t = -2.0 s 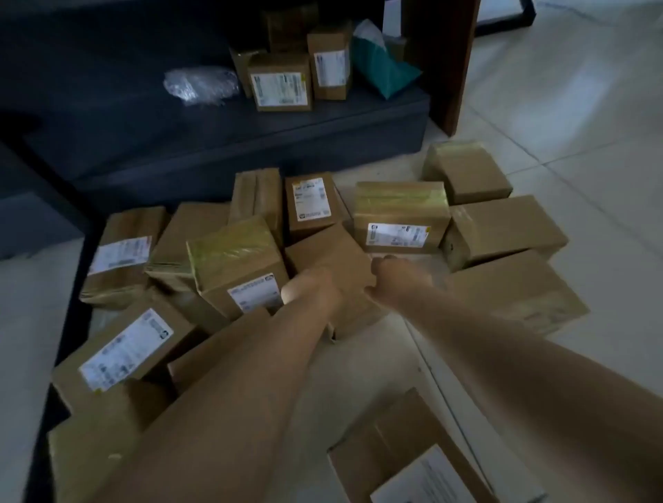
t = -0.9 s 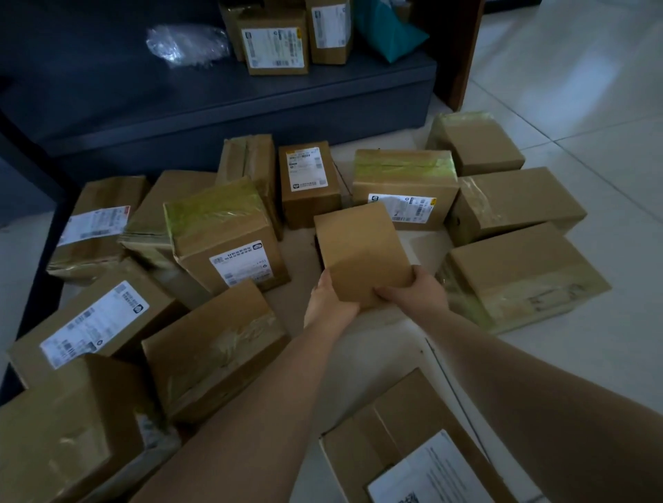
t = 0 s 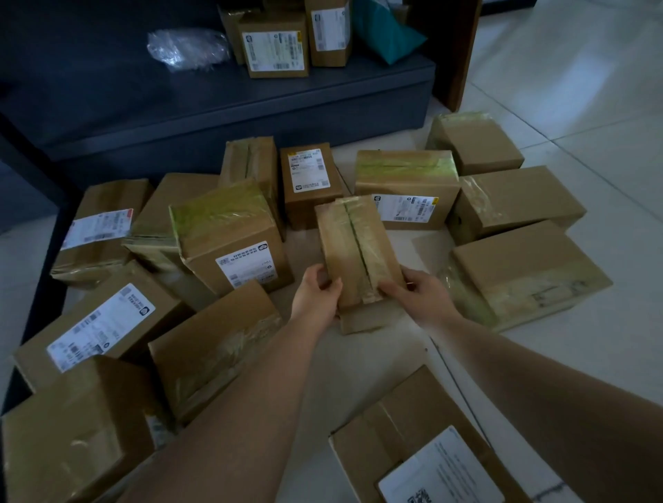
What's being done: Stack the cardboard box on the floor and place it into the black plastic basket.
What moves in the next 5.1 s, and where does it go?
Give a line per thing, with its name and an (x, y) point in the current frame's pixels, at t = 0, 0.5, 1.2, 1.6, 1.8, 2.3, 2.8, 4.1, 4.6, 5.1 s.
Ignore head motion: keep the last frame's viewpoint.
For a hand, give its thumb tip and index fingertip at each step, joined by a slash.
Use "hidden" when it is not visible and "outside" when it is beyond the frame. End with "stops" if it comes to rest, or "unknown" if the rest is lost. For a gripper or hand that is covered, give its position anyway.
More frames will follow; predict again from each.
brown cardboard box with white label and pen mark: (359, 259) (376, 273) (366, 269) (344, 278) stops
taped cardboard box with white shipping label: (528, 275) (528, 275) (528, 273) (523, 273) (495, 276) (475, 279) (447, 263) (455, 280) (446, 277) (443, 194)
left hand: (340, 277)/(326, 265) (344, 278)/(349, 280) (409, 285)/(408, 269) (466, 285)/(458, 256) (467, 285)/(450, 267) (453, 301)/(438, 266) (452, 274)/(419, 252) (406, 304)/(403, 280) (445, 308)/(416, 273) (429, 234)/(387, 193)
right hand: (379, 280)/(384, 270) (350, 319)/(337, 290) (453, 287)/(462, 244) (482, 322)/(464, 263) (486, 344)/(455, 287) (502, 286)/(512, 286) (473, 277)/(497, 253) (427, 325)/(414, 285) (458, 301)/(484, 296) (458, 229)/(479, 211)

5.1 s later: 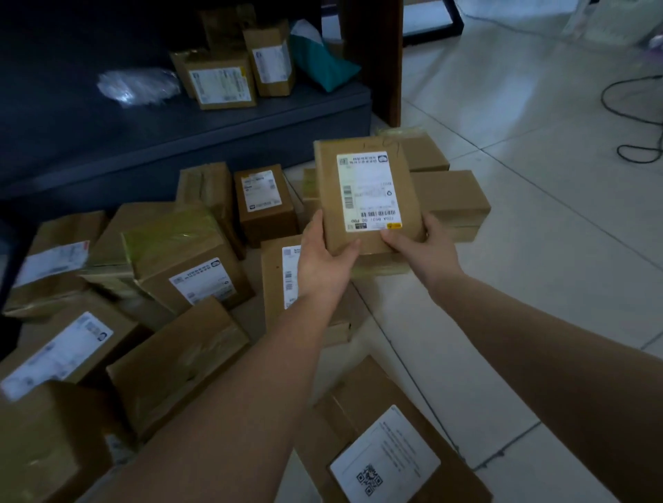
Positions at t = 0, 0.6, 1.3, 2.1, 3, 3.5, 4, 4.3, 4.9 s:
brown cardboard box with white label and pen mark: (287, 285) (287, 285) (321, 309) hidden hidden hidden hidden hidden hidden
taped cardboard box with white shipping label: (369, 202) (297, 250) (310, 210) hidden hidden hidden hidden hidden hidden
left hand: (358, 237)/(320, 205) (234, 264)/(236, 267) (253, 214)/(276, 246) unknown
right hand: (381, 230)/(397, 214) (351, 234)/(345, 241) (350, 211)/(335, 227) unknown

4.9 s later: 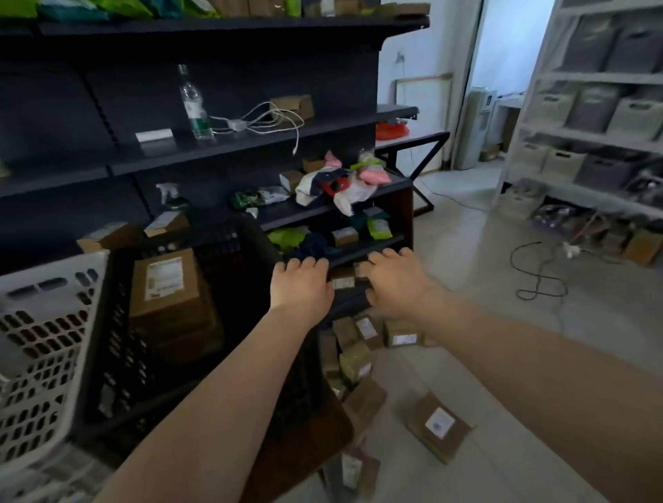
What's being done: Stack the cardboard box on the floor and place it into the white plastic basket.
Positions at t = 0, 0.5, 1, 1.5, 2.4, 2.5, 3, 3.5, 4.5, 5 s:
flat cardboard box with QR code label: (439, 426) (439, 426) (439, 426) (437, 425) (404, 370) (401, 364) (401, 372) (404, 373) (412, 365) (412, 365)
cardboard box with yellow-tinted shipping label: (363, 402) (363, 402) (363, 402) (363, 402) (363, 402) (363, 402) (363, 402) (363, 402) (387, 392) (389, 398)
left hand: (331, 277)/(325, 257) (409, 282)/(397, 267) (400, 314)/(392, 306) (407, 402)/(400, 395) (406, 379)/(392, 370) (405, 375)/(397, 369) (400, 381)/(393, 375) (389, 384)/(390, 382) (379, 394)/(370, 395) (373, 391)/(368, 402)
right hand: (365, 286)/(362, 266) (456, 278)/(445, 261) (420, 317)/(413, 307) (441, 441)/(424, 416) (413, 372)/(420, 364) (415, 364)/(417, 359) (405, 376)/(409, 371) (399, 390)/(396, 376) (392, 388)/(401, 376) (392, 379)/(398, 376)

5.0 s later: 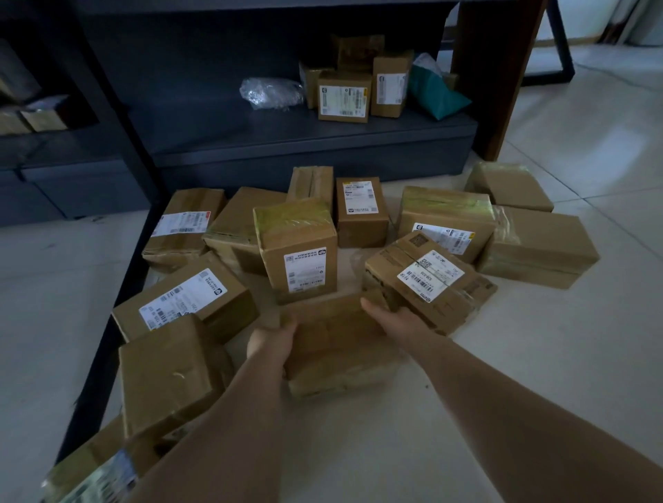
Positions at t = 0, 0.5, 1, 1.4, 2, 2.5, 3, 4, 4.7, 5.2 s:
cardboard box with yellow-tinted shipping label: (337, 342) (333, 307) (339, 327) (351, 329) (366, 348) (366, 348) (366, 348) (434, 351) (315, 286) (355, 155)
cardboard box with yellow-taped end and white label: (297, 249) (297, 249) (297, 249) (297, 249) (295, 243) (299, 264) (305, 315) (314, 344) (314, 344) (350, 179)
left hand: (296, 309)/(281, 332) (296, 329)/(280, 312) (309, 359)/(299, 341) (300, 330)/(290, 316) (286, 272)/(271, 254) (273, 292)/(262, 251) (293, 314)/(279, 277) (419, 373)/(389, 348) (258, 290)/(273, 298) (297, 127)/(326, 171)
right hand: (359, 297)/(385, 300) (376, 323)/(387, 297) (356, 332)/(383, 306) (329, 338)/(339, 294) (297, 269)/(332, 232) (334, 245)/(344, 231) (330, 300)/(332, 284) (428, 313)/(437, 295) (363, 264)/(352, 277) (400, 146)/(380, 164)

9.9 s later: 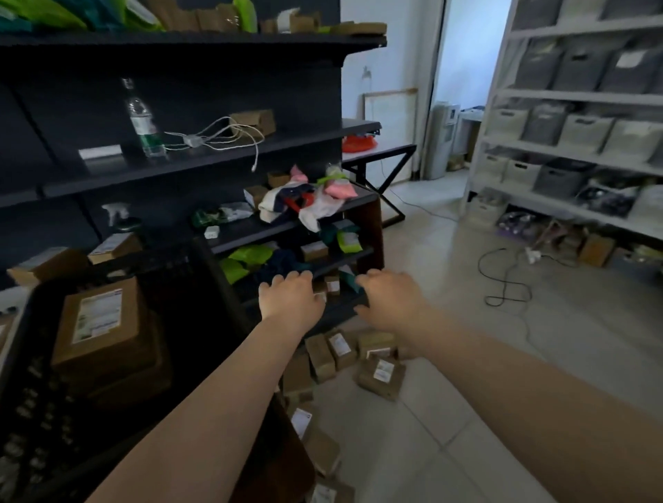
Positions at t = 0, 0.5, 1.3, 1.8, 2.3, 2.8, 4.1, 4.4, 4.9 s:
left hand: (318, 290)/(307, 273) (371, 244)/(361, 235) (371, 241)/(360, 239) (359, 326)/(353, 323) (360, 347)/(355, 345) (370, 354)/(364, 350) (371, 361)/(366, 361) (373, 361)/(368, 363) (347, 352)/(339, 355)
right hand: (352, 302)/(355, 282) (396, 244)/(392, 231) (393, 239)/(387, 232) (379, 317)/(374, 312) (376, 346)/(367, 340) (378, 352)/(366, 342) (372, 345)/(371, 339) (377, 348)/(378, 340) (361, 357)/(358, 341)

